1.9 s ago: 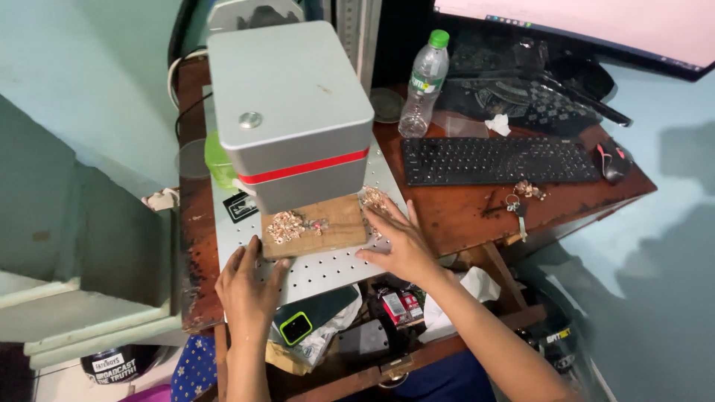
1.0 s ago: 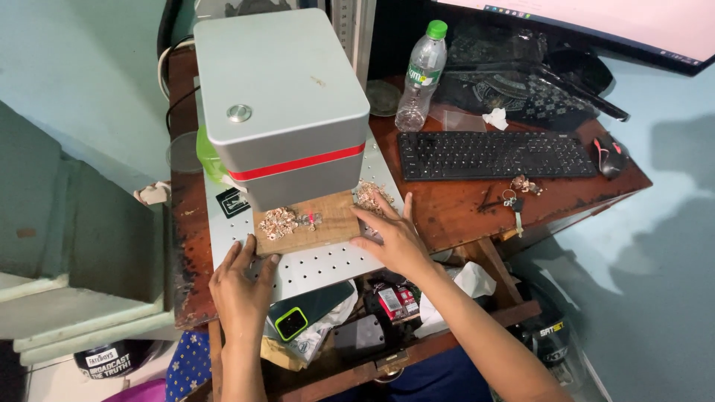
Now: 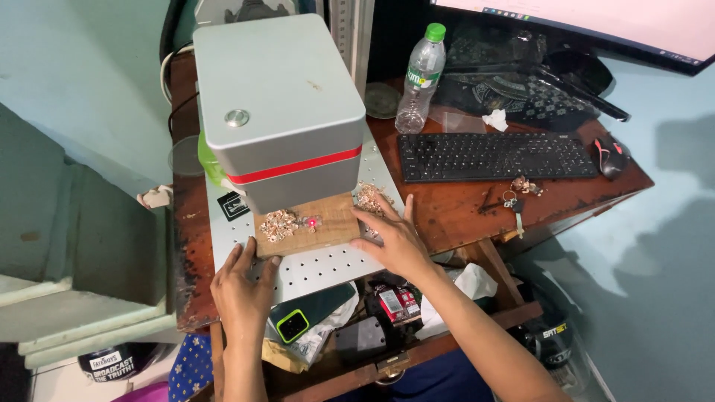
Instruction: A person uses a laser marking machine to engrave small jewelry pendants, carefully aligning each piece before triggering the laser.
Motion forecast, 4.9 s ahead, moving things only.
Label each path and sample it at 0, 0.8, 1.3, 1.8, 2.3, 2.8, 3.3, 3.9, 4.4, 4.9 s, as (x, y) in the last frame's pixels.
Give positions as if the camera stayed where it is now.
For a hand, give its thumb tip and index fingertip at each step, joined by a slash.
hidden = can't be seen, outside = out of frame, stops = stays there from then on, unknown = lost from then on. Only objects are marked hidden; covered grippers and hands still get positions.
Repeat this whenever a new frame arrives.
small rose-gold pendant: (312, 222) (312, 222) (311, 223) (361, 202) hidden hidden hidden hidden hidden hidden
small rose-gold pendant: hidden hidden hidden hidden (292, 227) (292, 260) (299, 268) (310, 230) stops
left hand: (277, 260)/(250, 239) (275, 263)/(243, 238) (273, 262)/(242, 237) (282, 264)/(243, 234) (285, 264)/(242, 233) (295, 268)/(298, 258) (298, 272)/(305, 266) (283, 264)/(287, 265) (275, 262)/(280, 266) (273, 262)/(277, 271)
right hand: (351, 246)/(350, 210) (356, 243)/(358, 206) (315, 230)/(310, 215) (360, 206)/(357, 195) (297, 231)/(296, 223) (292, 266)/(292, 261) (303, 270)/(300, 264) (317, 236)/(310, 232) (319, 224)/(317, 225) (320, 209)/(325, 221)

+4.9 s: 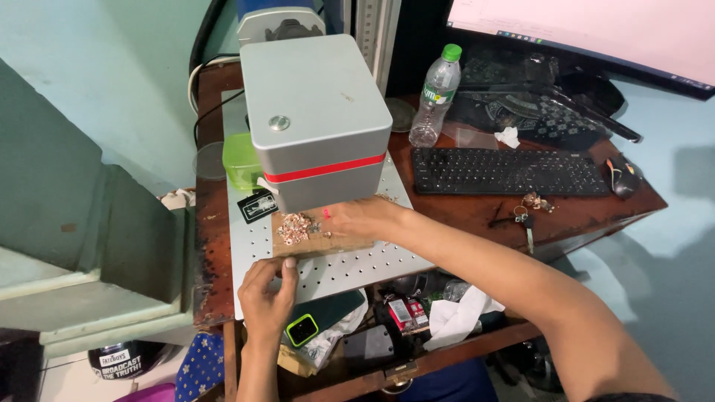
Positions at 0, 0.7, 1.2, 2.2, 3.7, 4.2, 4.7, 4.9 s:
small rose-gold pendant: (327, 233) (327, 233) (327, 233) (327, 233) (322, 260) (355, 333) (376, 365) (377, 363)
left hand: (291, 262)/(294, 271) (282, 255)/(273, 248) (297, 262)/(268, 240) (298, 261)/(270, 240) (303, 287)/(299, 266) (353, 341)/(358, 328) (375, 363)/(378, 359) (375, 362)/(381, 357)
right hand: (337, 214)/(341, 226) (346, 220)/(335, 206) (372, 249)/(369, 223) (372, 247)/(371, 222) (328, 267)/(319, 257) (362, 334)/(358, 296) (384, 366)/(369, 330) (388, 368)/(375, 333)

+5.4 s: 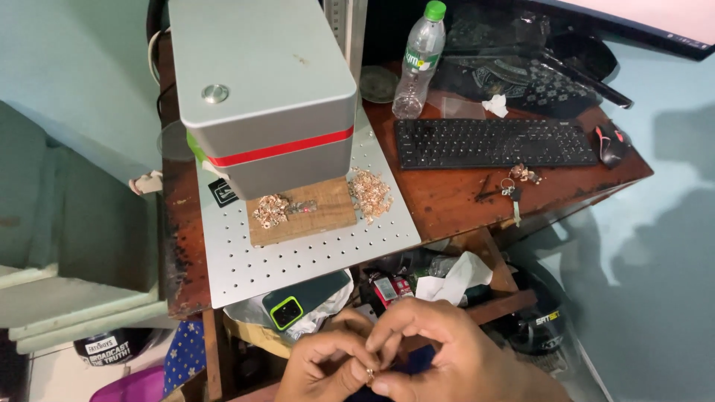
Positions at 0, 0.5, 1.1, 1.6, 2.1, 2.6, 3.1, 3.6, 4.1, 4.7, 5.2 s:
small rose-gold pendant: (370, 372) (385, 386) (374, 349) (360, 191) hidden hidden hidden hidden hidden hidden hidden
small rose-gold pendant: hidden hidden hidden hidden (282, 215) (283, 227) (296, 236) (309, 222) (306, 209) stops
left hand: (366, 368)/(375, 365) (382, 375)/(393, 374) (364, 339)/(372, 335) (217, 225)/(217, 213) (242, 227)/(242, 216) (291, 240)/(280, 223) (301, 247)/(301, 239) (304, 242)/(304, 234) (272, 234)/(282, 232) (238, 232)/(249, 228) (279, 254)/(237, 216)
right hand: (378, 379)/(371, 344) (389, 388)/(395, 362) (376, 351)/(380, 333) (362, 201)/(358, 186) (282, 218)/(283, 213) (288, 231)/(283, 227) (305, 240)/(295, 234) (311, 224)/(308, 227) (308, 212)/(306, 217) (306, 206)/(310, 212) (342, 234)/(344, 186)

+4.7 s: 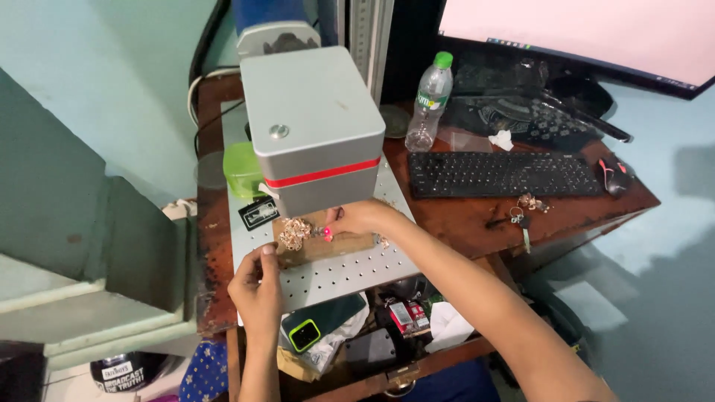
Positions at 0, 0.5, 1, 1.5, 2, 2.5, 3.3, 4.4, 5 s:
left hand: (267, 250)/(276, 247) (301, 273)/(264, 238) (294, 272)/(274, 247) stops
right hand: (327, 230)/(330, 235) (360, 256)/(362, 211) (356, 252)/(364, 216) (359, 251)/(364, 213) (358, 251)/(364, 213) (349, 238)/(354, 218) (329, 239)/(330, 233) (321, 228)/(322, 223) (363, 244)/(367, 215)

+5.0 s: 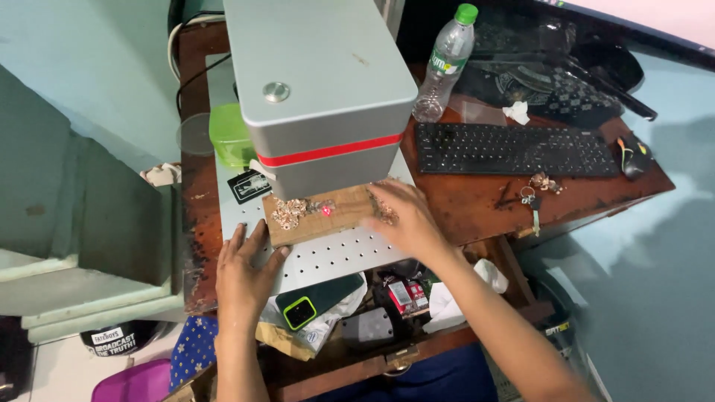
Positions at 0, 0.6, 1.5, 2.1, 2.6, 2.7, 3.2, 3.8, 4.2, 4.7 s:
wooden block: (321, 214) (335, 211) (332, 213) (332, 214) (331, 215) (332, 216) (332, 216) (335, 216) stops
right hand: (362, 222)/(368, 190) (373, 228)/(371, 200) (373, 227)/(371, 200) (373, 227)/(370, 200) (374, 227)/(371, 200) (374, 227)/(371, 200) (374, 226)/(371, 199) (373, 227)/(371, 200) (369, 227)/(372, 193) (326, 218)/(329, 211)

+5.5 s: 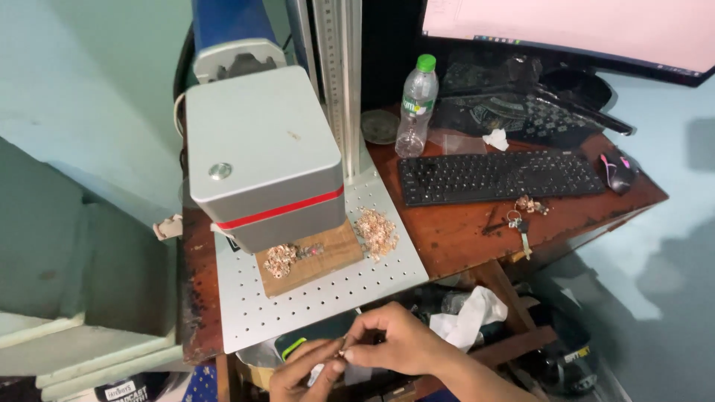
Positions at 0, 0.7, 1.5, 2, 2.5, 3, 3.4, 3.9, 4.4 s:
small rose-gold pendant: (341, 353) outside outside outside outside (380, 239) hidden hidden hidden
left hand: (342, 363)/(340, 340) (364, 393)/(380, 388) (374, 388)/(396, 389) (379, 393)/(401, 392) (378, 392)/(400, 391) (269, 293)/(271, 287) (288, 279)/(284, 272) (289, 272)/(284, 266) (283, 276)/(272, 265)
right hand: (346, 353)/(347, 353) outside outside outside outside (380, 246)/(379, 239) (382, 227)/(375, 216) (379, 229)/(371, 221) (380, 233)/(374, 223)

